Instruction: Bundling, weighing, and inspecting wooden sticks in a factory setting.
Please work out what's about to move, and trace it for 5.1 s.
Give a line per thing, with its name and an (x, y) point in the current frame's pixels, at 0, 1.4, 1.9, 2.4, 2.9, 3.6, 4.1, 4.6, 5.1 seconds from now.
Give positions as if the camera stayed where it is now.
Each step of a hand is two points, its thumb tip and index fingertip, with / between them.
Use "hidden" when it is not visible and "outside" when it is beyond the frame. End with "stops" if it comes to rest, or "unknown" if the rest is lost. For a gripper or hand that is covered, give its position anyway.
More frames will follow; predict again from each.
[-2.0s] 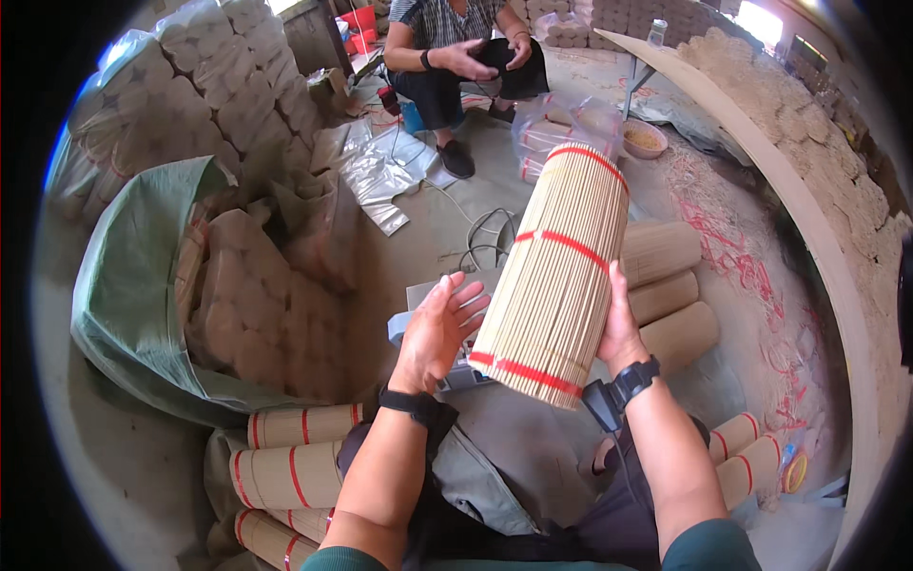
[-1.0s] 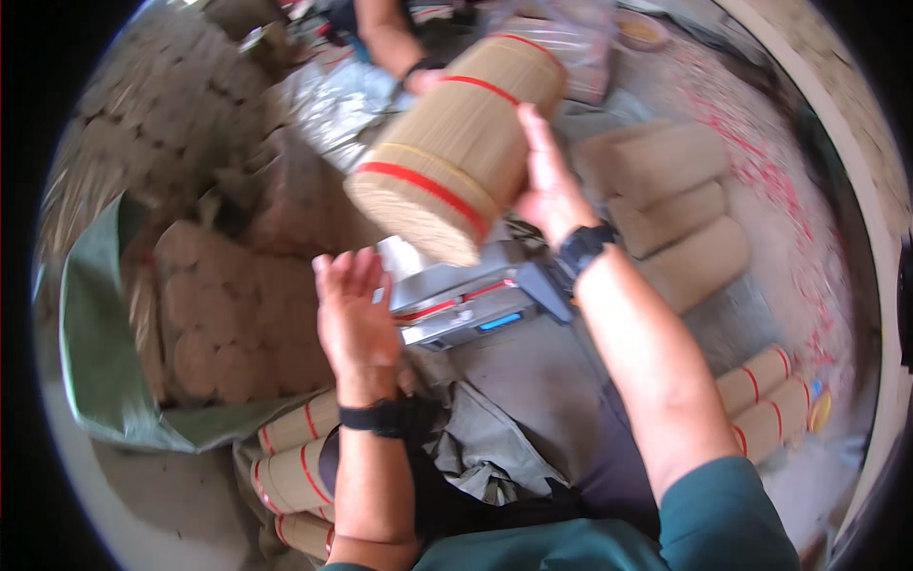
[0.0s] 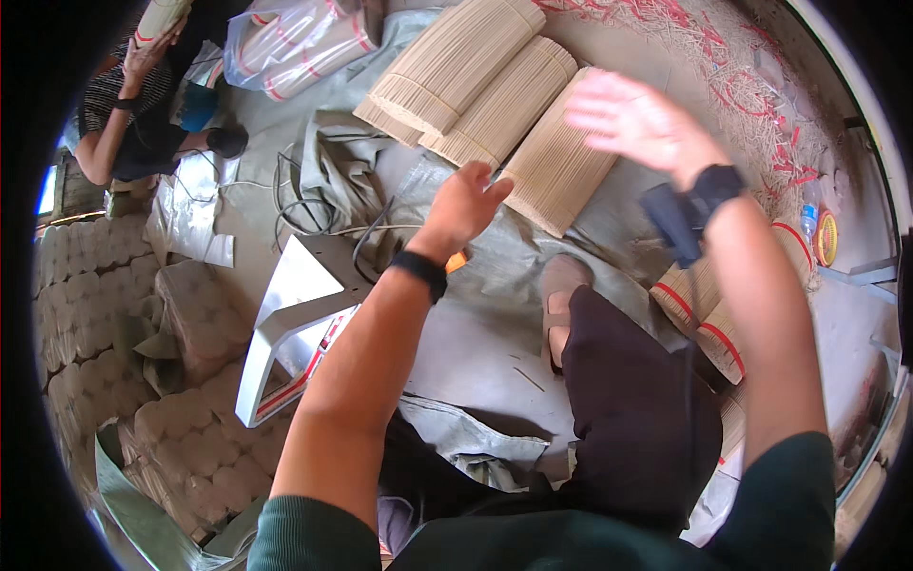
wooden stick bundle: (565, 157) (629, 163) (471, 314) (314, 537) outside (338, 480) (352, 473) (375, 438) (375, 412)
left hand: (506, 177)/(487, 172) (640, 214)/(582, 144) (106, 405)/(276, 167) (255, 513)/(254, 516) unknown
right hand: (602, 71)/(575, 85) (677, 179)/(619, 161) unknown

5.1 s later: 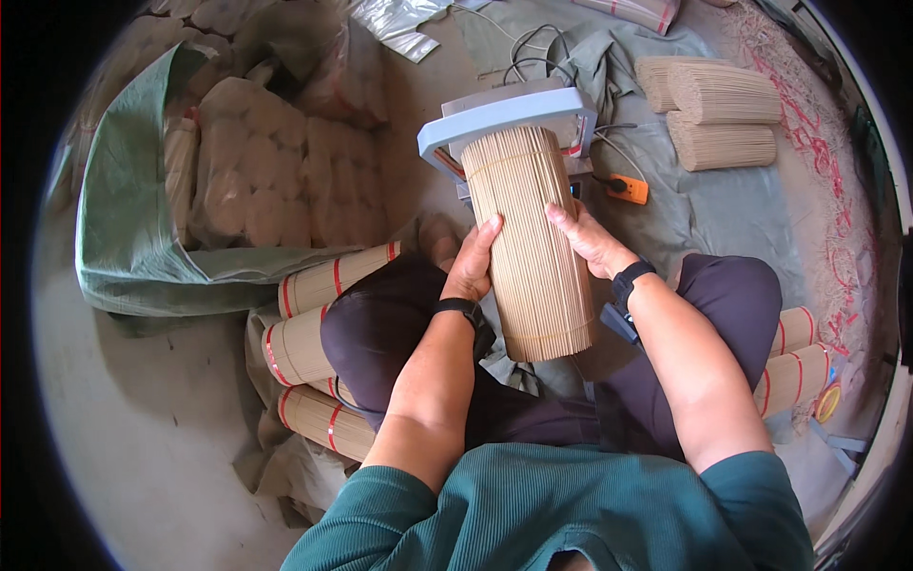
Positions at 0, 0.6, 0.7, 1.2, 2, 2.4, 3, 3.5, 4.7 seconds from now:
wooden stick bundle: (528, 243) (525, 232) (528, 236) (530, 236) (535, 230) (536, 230) (529, 217) (511, 170) (512, 156)
left hand: (497, 216)/(513, 216) (492, 205)/(509, 213) (496, 206)/(514, 215) (496, 198)/(517, 209) (525, 241)/(530, 235) (526, 241)/(530, 239) (515, 228)/(522, 229) (495, 174)/(501, 184) (495, 155)/(502, 169)
right hand: (549, 207)/(550, 199) (542, 199)/(547, 199) (544, 201)/(550, 200) (554, 209)/(549, 218) (550, 247)/(572, 229) (552, 248)/(573, 226) (546, 238)/(566, 221) (525, 182)/(548, 176) (529, 165)/(540, 168)

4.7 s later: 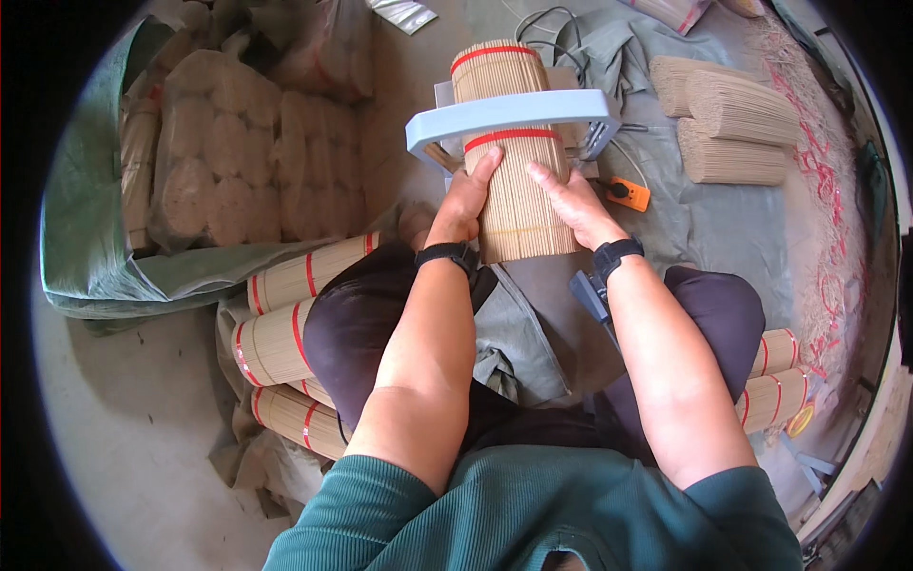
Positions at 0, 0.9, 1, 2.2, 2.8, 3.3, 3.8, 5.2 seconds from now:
wooden stick bundle: (512, 151) (511, 150) (510, 150) (547, 236) (719, 273) (820, 284) (546, 312) (519, 236)
left hand: (494, 150)/(499, 163) (487, 159)/(486, 165) (485, 158)/(487, 165) (524, 236)/(542, 244) (672, 423)/(667, 275) (650, 443)/(658, 337) (299, 295)/(455, 231) (501, 195)/(495, 197)
right hand: (533, 166)/(541, 166) (526, 174)/(557, 164) (527, 172)/(554, 160) (576, 247)/(556, 250) (812, 318)/(741, 244) (864, 388)/(867, 297) (743, 390)/(702, 261) (544, 229)/(541, 199)

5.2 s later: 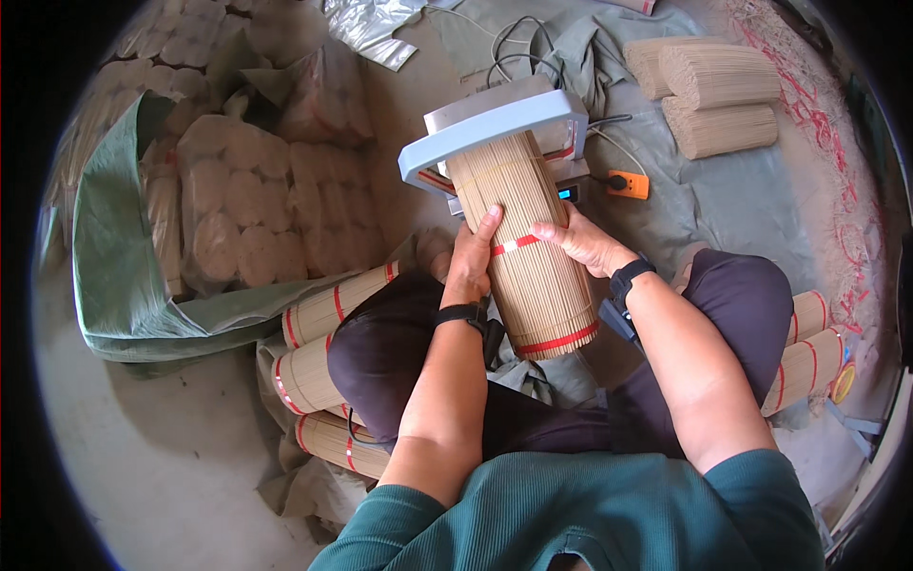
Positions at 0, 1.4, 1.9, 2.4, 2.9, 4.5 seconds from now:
wooden stick bundle: (521, 243) (530, 247) (530, 245) (530, 247) (542, 264) (646, 61)
left hand: (497, 207)/(497, 211) (508, 211)/(504, 214) (504, 211)/(498, 214) (505, 215)/(498, 220) (515, 234)/(510, 231) (521, 108)/(496, 96)
right hand: (535, 230)/(537, 205) (543, 229)/(534, 222) (540, 230)/(534, 217) (535, 233)/(532, 222) (550, 254)/(547, 232) (687, 48)/(656, 60)

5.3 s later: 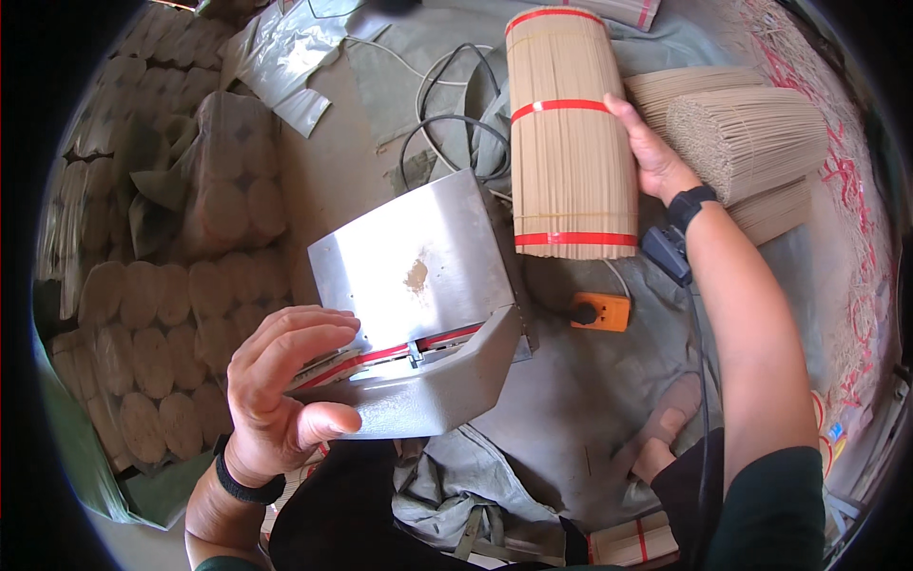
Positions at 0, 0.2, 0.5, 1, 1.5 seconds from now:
left hand: (378, 449)/(344, 340) (373, 424)/(340, 329) (367, 365)/(349, 325) (364, 292)/(339, 291) (345, 268)/(329, 279)
right hand: (611, 95)/(579, 114) (593, 113)/(578, 125) (629, 190)/(640, 173) (757, 345)/(735, 299) unknown

